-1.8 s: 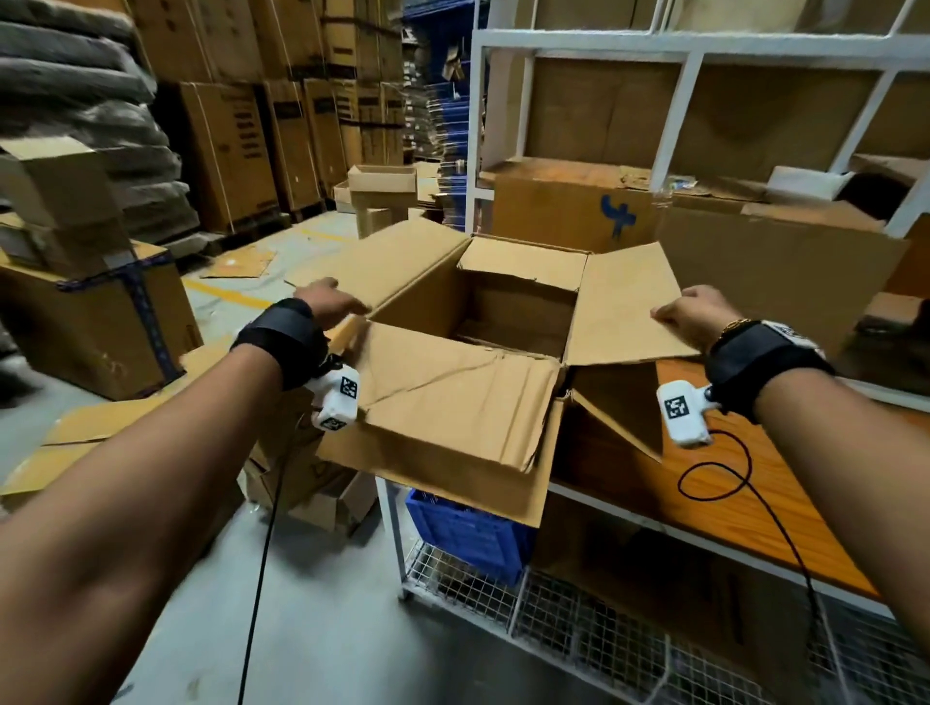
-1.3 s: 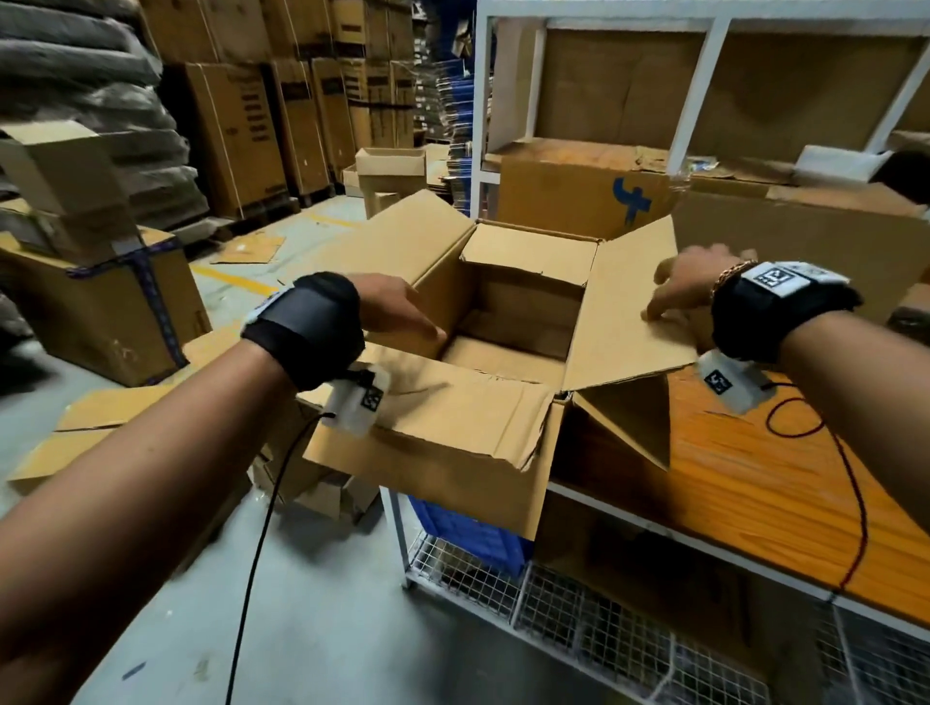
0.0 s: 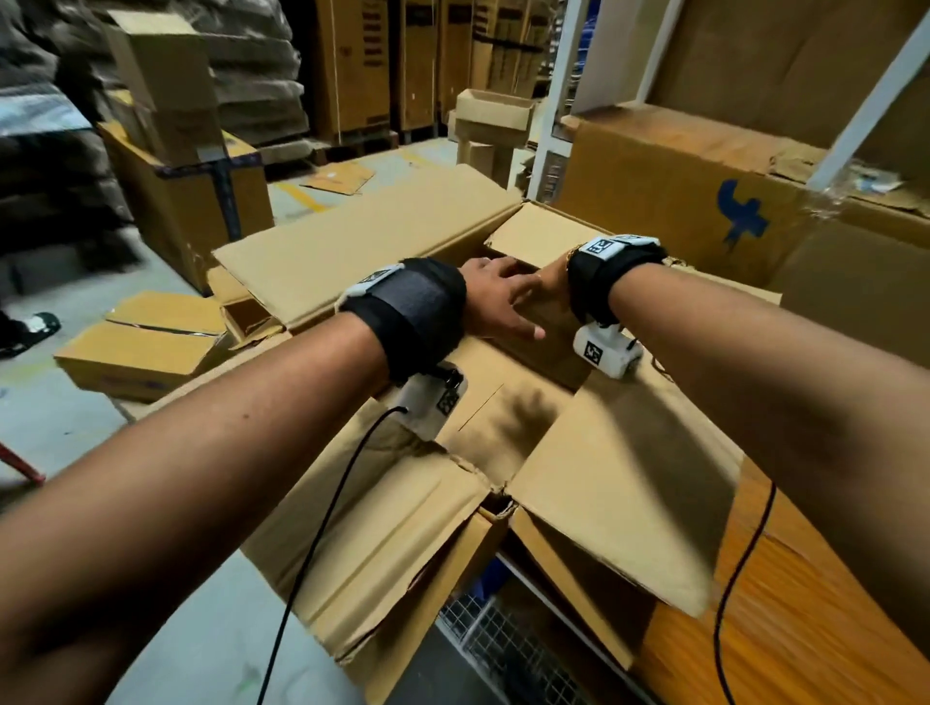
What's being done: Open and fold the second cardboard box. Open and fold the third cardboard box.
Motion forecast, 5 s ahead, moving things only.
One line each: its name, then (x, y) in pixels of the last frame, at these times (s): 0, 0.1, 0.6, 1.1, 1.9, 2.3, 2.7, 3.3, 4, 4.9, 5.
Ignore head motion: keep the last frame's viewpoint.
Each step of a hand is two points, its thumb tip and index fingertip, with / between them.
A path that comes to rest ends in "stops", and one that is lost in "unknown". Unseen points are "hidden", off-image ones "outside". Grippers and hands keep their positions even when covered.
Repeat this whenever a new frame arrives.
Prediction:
large cardboard box with creased flap: (472, 378) (477, 374) (484, 365) (490, 359) (477, 352) (421, 370) (400, 365) (841, 563) stops
left hand: (544, 334)/(540, 273) (542, 328)/(534, 262) (549, 311)/(530, 242) (563, 324)/(547, 257) (543, 338)/(526, 278) (409, 531)/(447, 440) (384, 510)/(407, 426) (586, 553)/(595, 420) unknown
right hand: (525, 309)/(544, 318) (534, 312)/(548, 314) (587, 244)/(596, 201) (639, 238)/(651, 199) (679, 312)/(699, 273) (471, 560)/(490, 446) (451, 506)/(456, 440) (572, 550)/(614, 453) unknown

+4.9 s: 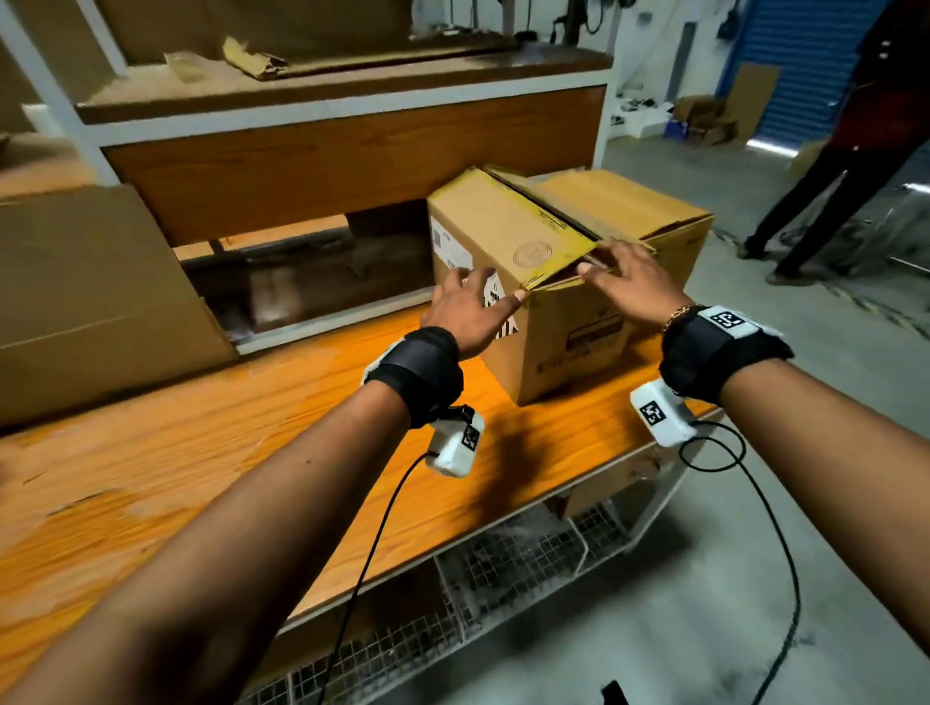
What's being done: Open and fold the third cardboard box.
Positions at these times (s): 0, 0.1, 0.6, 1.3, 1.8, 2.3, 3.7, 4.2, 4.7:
medium cardboard box with yellow tape: (535, 283) (541, 278) (571, 267) (335, 387) (85, 525) (66, 543) (119, 503) (110, 507) (98, 520)
left hand: (521, 291)/(491, 269) (528, 281)/(495, 261) (551, 271)/(502, 260) (303, 401)/(233, 379) (68, 528)/outside (59, 538)/outside outside outside (119, 623)/(53, 513)
right hand: (581, 263)/(599, 243) (595, 251)/(611, 234) (612, 232)/(617, 232) (376, 349)/(398, 323) (142, 468)/(221, 387) (225, 438)/(123, 370) (285, 404)/(255, 400) (205, 299)/(219, 334) (277, 520)/(265, 448)

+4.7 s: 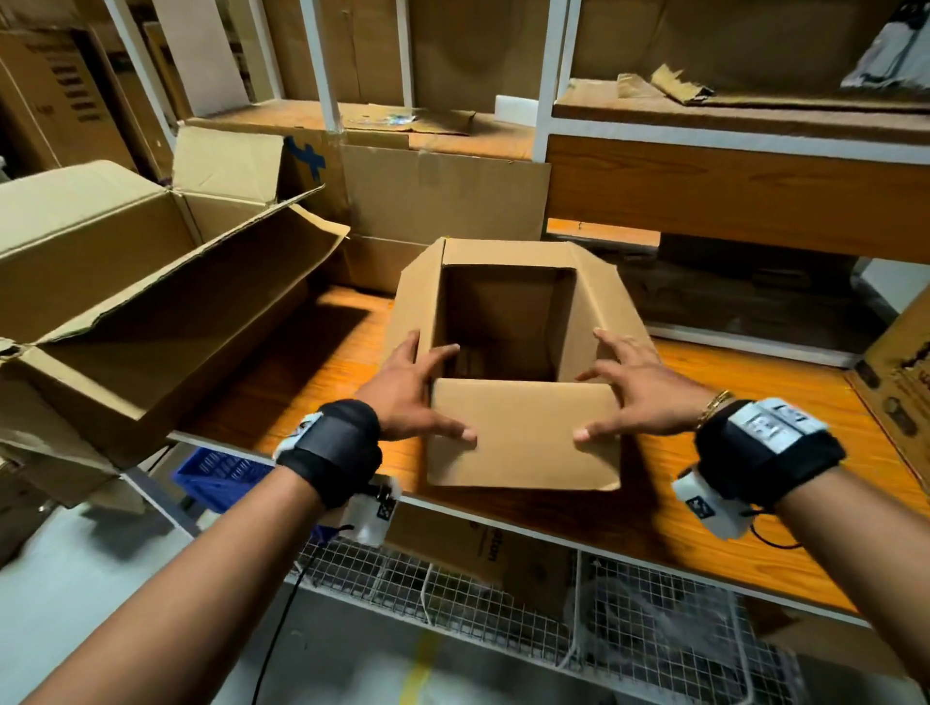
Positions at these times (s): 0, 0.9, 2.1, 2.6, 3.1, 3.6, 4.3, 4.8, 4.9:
medium cardboard box with yellow tape: (516, 366) (493, 349) (493, 341) (477, 349) (480, 357) (490, 361) (495, 339) (391, 221) (352, 188)
left hand: (473, 435)/(456, 352) (541, 422)/(507, 395) (518, 401)/(482, 368) (430, 342)/(397, 344) (449, 347)/(399, 320) (431, 391)/(396, 342) (411, 392)/(415, 347) (294, 330)/(273, 239) (248, 310)/(216, 204)
right hand: (578, 438)/(576, 385) (576, 349)/(562, 330) (621, 338)/(648, 309) (595, 363)/(582, 358) (538, 426)/(539, 386) (544, 378)/(558, 343) (595, 362)/(566, 321) (513, 295)/(502, 220) (481, 282)/(471, 197)

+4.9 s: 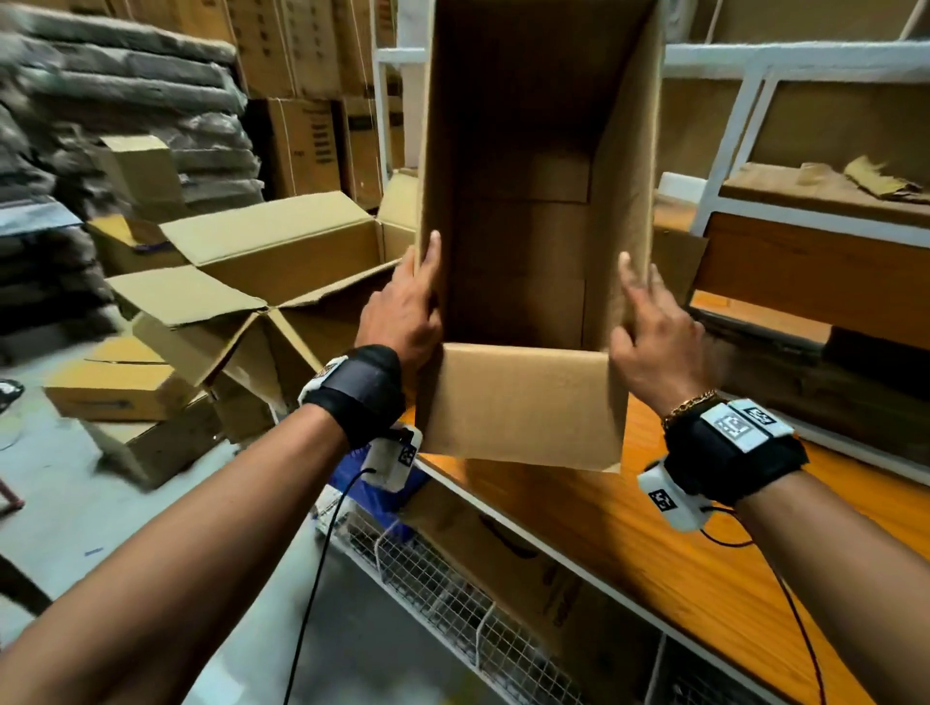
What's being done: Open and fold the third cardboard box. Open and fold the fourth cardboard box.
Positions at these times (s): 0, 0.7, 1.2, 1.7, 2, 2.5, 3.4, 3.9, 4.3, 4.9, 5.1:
medium cardboard box with yellow tape: (530, 233) (412, 153) (368, 162) (380, 182) (392, 214) (390, 297) (390, 292) (398, 284) (404, 281) (383, 259) (383, 259)
left hand: (430, 309)/(433, 231) (234, 199)/(230, 106) (193, 184)/(197, 108) (176, 159)/(204, 129) (202, 167)/(217, 169) (230, 242)/(238, 246) (241, 268)/(253, 265) (266, 268)/(269, 267) (270, 266)/(275, 264) (314, 233)/(327, 202) (372, 261)/(385, 224)
right hand: (618, 325)/(626, 253) (425, 221)/(426, 139) (361, 205)/(362, 142) (306, 198)/(317, 152) (296, 199)/(315, 177) (294, 255)/(312, 261) (233, 298)/(272, 274) (279, 306)/(312, 272) (291, 307)/(318, 268) (342, 264)/(376, 232) (392, 295)/(435, 259)

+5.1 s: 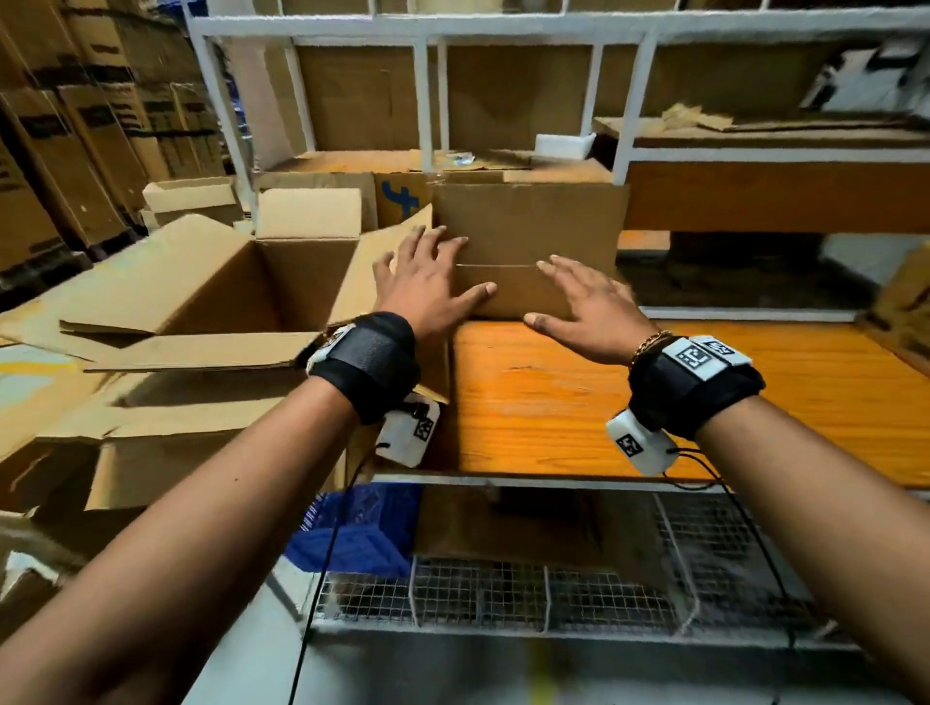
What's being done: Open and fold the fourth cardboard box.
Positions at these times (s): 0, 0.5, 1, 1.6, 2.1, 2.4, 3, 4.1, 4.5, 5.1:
small yellow-brown printed cardboard box: (907, 305) (907, 305) (907, 305) (907, 305) outside outside (844, 314) (693, 332) (669, 339) (662, 340)
left hand: (491, 281)/(463, 235) (777, 345)/(738, 301) (876, 333)/(844, 300) outside outside outside (914, 289)/(844, 279) (746, 320)/(679, 296) (690, 306)/(638, 285) (683, 322)/(644, 314)
right hand: (527, 311)/(540, 259) (819, 378)/(833, 330) (908, 358)/(924, 331) outside outside outside (922, 294)/(901, 276) (758, 315)/(737, 291) stops

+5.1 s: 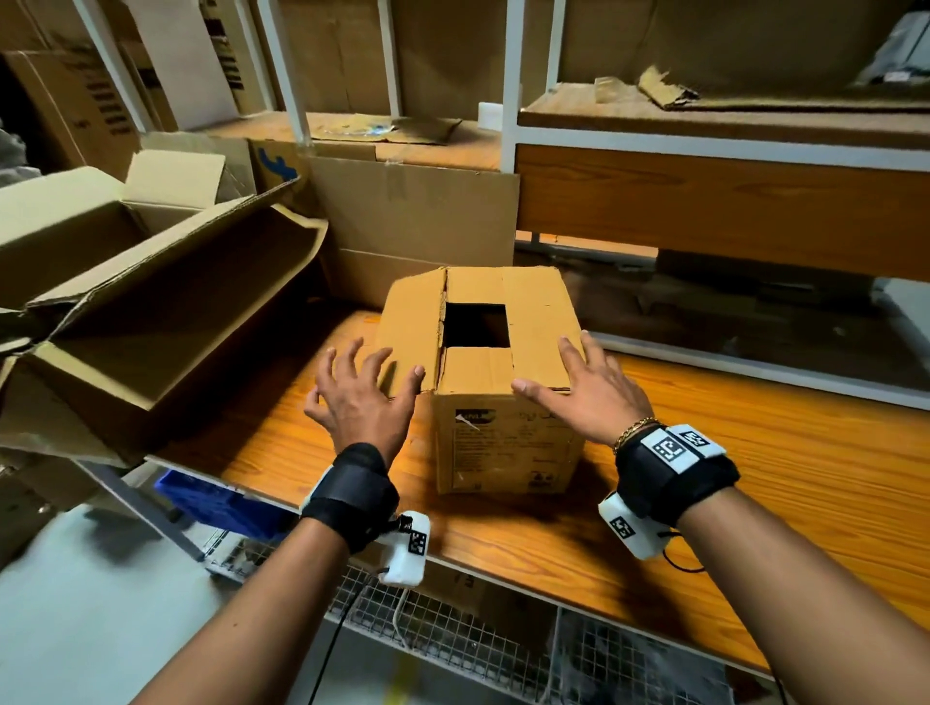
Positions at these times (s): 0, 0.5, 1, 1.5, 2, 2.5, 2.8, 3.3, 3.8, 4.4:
small yellow-brown printed cardboard box: (501, 375) (503, 378) (504, 378) (508, 381) (500, 379) (468, 375) (448, 375) (397, 365) (423, 382) (380, 317)
left hand: (417, 366)/(383, 346) (480, 378)/(463, 357) (480, 379)/(456, 342) (426, 327)/(451, 335) (455, 407)/(446, 376) (497, 407)/(470, 407) (439, 411)/(421, 405) (397, 372)/(374, 345) (425, 391)/(375, 372) (353, 397)/(297, 299)
right hand: (520, 382)/(562, 335) (523, 363)/(552, 321) (596, 359)/(579, 343) (593, 287)/(592, 322) (538, 431)/(555, 405) (513, 379)/(498, 371) (524, 345)/(539, 332) (491, 384)/(492, 362) (479, 383)/(477, 339) (441, 365)/(452, 274)

